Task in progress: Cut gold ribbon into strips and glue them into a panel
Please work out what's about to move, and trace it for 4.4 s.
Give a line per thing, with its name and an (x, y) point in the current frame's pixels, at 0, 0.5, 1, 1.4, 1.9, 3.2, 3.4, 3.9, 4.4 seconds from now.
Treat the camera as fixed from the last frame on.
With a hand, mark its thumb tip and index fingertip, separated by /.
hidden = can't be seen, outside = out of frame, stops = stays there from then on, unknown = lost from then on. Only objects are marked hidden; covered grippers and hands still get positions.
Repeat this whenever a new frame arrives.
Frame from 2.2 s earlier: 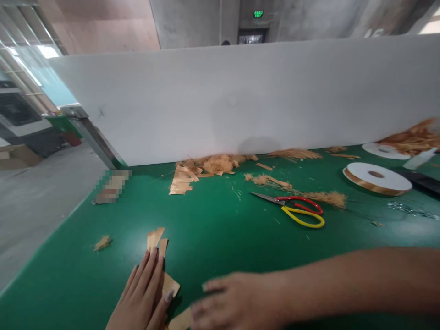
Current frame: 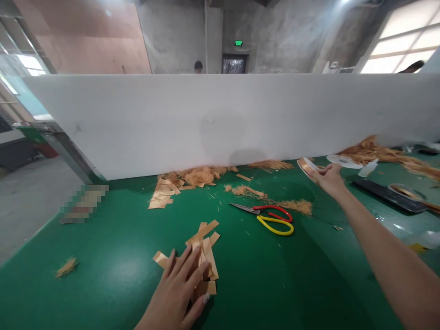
white spool with exposed gold ribbon: (311, 170) (311, 183) (316, 186) stops
white ribbon spool: hidden hidden hidden hidden hidden hidden (318, 300) (217, 243) (182, 189)
bunch of gold ribbon strips: (205, 255) (207, 271) (208, 272) (199, 275) (222, 270) (234, 274) stops
single gold ribbon strip: (162, 260) (158, 260) (160, 260) (166, 264) (181, 283) hidden hidden (183, 286) (183, 286)
left hand: (203, 293)/(211, 260) (191, 285)/(199, 254) (197, 289)/(203, 254) (182, 290)/(180, 263) (172, 315)/(185, 271) (206, 298)/(213, 273) (206, 298)/(213, 278) (198, 250)/(212, 227) (190, 199)/(184, 185)
right hand: (309, 169)/(324, 168) (309, 187)/(309, 188) (285, 185)/(279, 179) (195, 309)/(185, 277) (229, 296)/(216, 283) unknown

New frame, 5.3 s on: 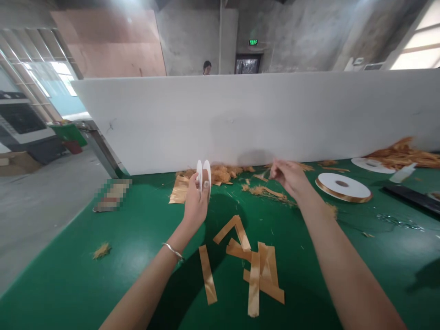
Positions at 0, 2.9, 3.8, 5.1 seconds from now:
white ribbon spool: (204, 180) (215, 185) (204, 185) (165, 213)
left hand: (206, 182)/(201, 174) (199, 184)/(203, 172) (184, 179)/(195, 171) (157, 196)/(159, 201)
right hand: (274, 157)/(276, 170) (253, 175)/(258, 181) (257, 162)/(263, 177) (316, 160)/(308, 152)

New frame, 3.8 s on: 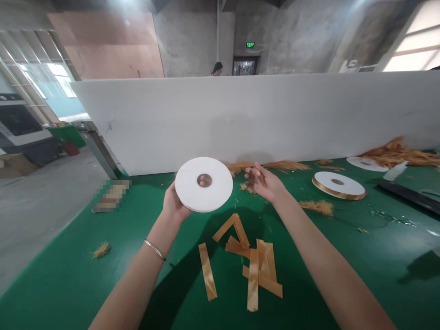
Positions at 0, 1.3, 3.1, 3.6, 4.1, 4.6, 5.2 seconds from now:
white ribbon spool: (204, 183) (165, 212) (181, 201) stops
long gold ribbon length: hidden (242, 170) (247, 181) (251, 193) (248, 187) (247, 184) (250, 190)
left hand: (184, 177)/(195, 170) (158, 195)/(159, 200) unknown
right hand: (255, 161)/(261, 175) (312, 158)/(304, 151) (256, 174)/(247, 175) (253, 170)/(250, 174) (245, 170)/(248, 180) (253, 166)/(252, 176) (259, 177)/(259, 186)

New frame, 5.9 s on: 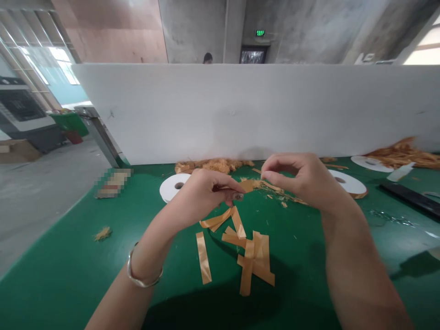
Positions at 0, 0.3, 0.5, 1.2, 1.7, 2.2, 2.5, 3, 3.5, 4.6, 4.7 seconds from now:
left hand: (230, 192)/(247, 196) (232, 192)/(250, 196) (232, 194)/(250, 197) (234, 195)/(251, 198) (240, 195)/(251, 196) (239, 196)/(254, 196) (239, 197)/(252, 196) (240, 196)/(244, 184) (239, 196)/(244, 185) (242, 190)/(241, 179) (243, 190)/(243, 183)
right hand: (262, 174)/(263, 181) (254, 177)/(251, 182) (258, 176)/(256, 183) (259, 180)/(262, 187) (263, 169)/(265, 176) (255, 176)/(250, 183) (254, 180)/(255, 189) (260, 179)/(259, 185) (263, 179)/(266, 186) (256, 179)/(258, 186) (255, 178)/(257, 186)

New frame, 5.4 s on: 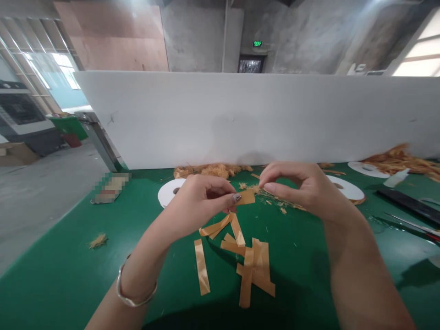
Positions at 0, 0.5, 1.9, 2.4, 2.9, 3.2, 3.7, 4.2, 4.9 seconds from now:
long gold ribbon length: (247, 197) (250, 199) (241, 189) (244, 189) (240, 187) (239, 192) (243, 196) stops
left hand: (242, 197)/(242, 206) (246, 199)/(245, 208) (235, 189)/(234, 197) (237, 190)/(236, 197) (234, 188)/(234, 197) (230, 190)/(232, 201) (231, 195)/(236, 203) stops
right hand: (264, 187)/(262, 192) (259, 187)/(260, 194) (251, 181)/(248, 196) (254, 183)/(259, 199) (342, 139)/(325, 165) (266, 172)/(262, 171) (253, 185)/(256, 199) (293, 153)/(278, 182) (253, 181)/(257, 188)

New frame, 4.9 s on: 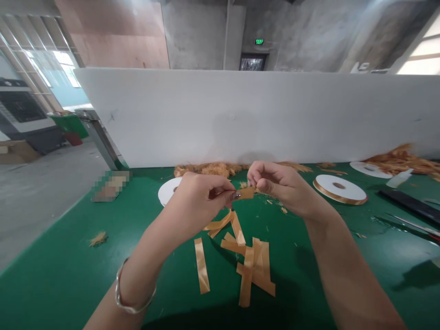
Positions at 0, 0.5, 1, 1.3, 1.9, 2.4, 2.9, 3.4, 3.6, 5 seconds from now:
long gold ribbon length: (246, 193) (247, 194) (247, 195) (248, 196) (246, 197) (248, 200) stops
right hand: (254, 181)/(257, 187) (255, 183)/(253, 187) (253, 184)/(256, 188) (253, 181)/(258, 189) (257, 191)/(255, 187) (258, 193)/(263, 196) (252, 199)/(256, 200) (269, 191)/(276, 194) (257, 197)/(259, 198) (260, 199)/(256, 203)

